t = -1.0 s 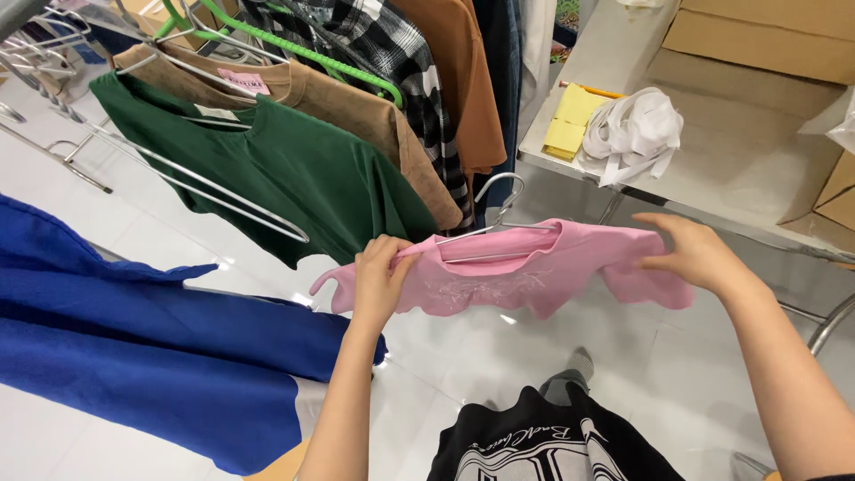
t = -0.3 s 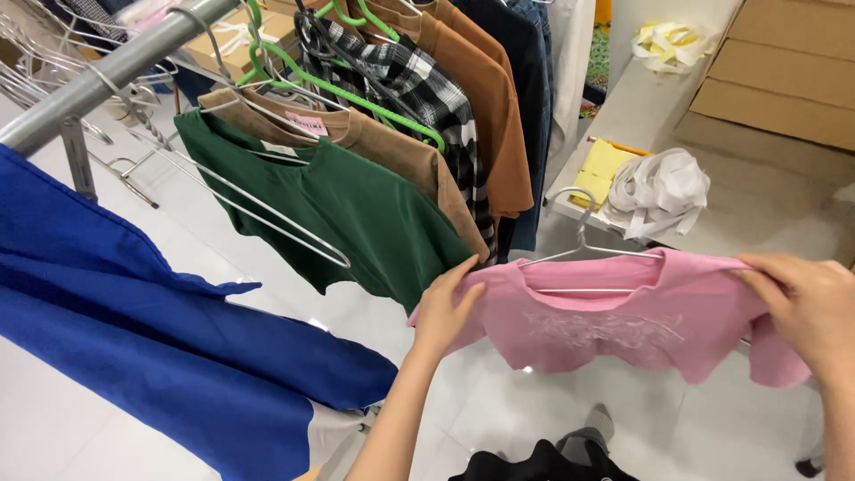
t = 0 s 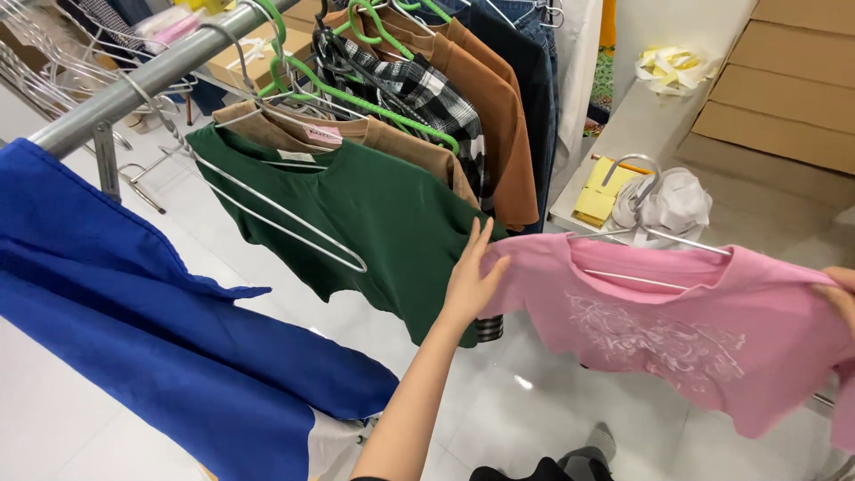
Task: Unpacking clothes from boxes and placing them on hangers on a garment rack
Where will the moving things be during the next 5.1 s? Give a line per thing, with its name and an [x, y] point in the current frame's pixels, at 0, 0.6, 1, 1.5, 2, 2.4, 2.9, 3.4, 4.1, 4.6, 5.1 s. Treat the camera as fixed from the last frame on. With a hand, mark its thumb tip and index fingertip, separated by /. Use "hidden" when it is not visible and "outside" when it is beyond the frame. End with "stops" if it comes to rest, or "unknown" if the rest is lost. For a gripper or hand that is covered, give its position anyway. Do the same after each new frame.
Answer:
pink T-shirt on a wire hanger: [661, 321] [612, 286] [555, 249] [544, 178] [517, 154] [467, 95] [435, 122] [424, 150] [461, 197] hidden hidden
dark green top on a hanger: [341, 227] [305, 241] [329, 238] [356, 192] [356, 192] [356, 192] [356, 192] [356, 192] hidden hidden hidden
tan T-shirt on a hanger: [387, 154] [337, 156] [344, 176] [382, 173] [382, 173] [382, 173] [382, 173] [382, 173] hidden hidden hidden
black plastic hanger: hidden [395, 101] [395, 101] [395, 101] [377, 126] [371, 117] [374, 112] [376, 115] hidden hidden hidden
left hand: [506, 256]/[486, 218] [458, 252]/[422, 230] [468, 265]/[468, 258] [476, 141]/[479, 79] [429, 171]/[429, 117] [448, 163]/[420, 128] [459, 171]/[419, 128] [503, 251]/[488, 231] [719, 344]/[730, 332] outside outside
right hand: [807, 283]/[824, 308] [741, 246]/[737, 247] [670, 205]/[677, 194] [625, 170]/[632, 157] [566, 101]/[573, 94] [489, 33]/[494, 33] [452, 108]/[450, 99] [521, 231]/[521, 230] outside outside outside

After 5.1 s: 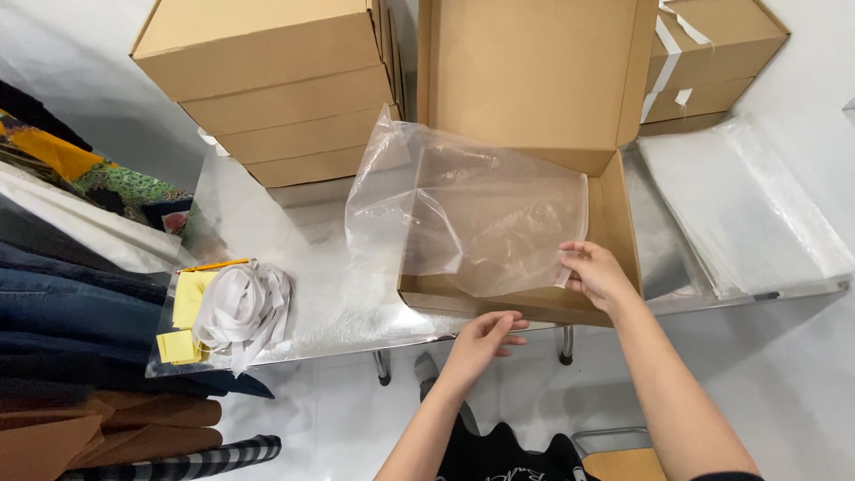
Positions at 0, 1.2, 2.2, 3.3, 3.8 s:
clear plastic bag: [468, 211] [539, 257] [545, 292] [533, 301] [518, 297]
left hand: [511, 316]/[522, 314] [404, 288]/[408, 299] [389, 310]/[391, 327] [369, 306]/[378, 315] [368, 327]/[380, 333]
right hand: [560, 258]/[562, 246] [665, 310]/[667, 294] [699, 305]/[689, 307] [697, 291]/[685, 294] [664, 295]/[658, 289]

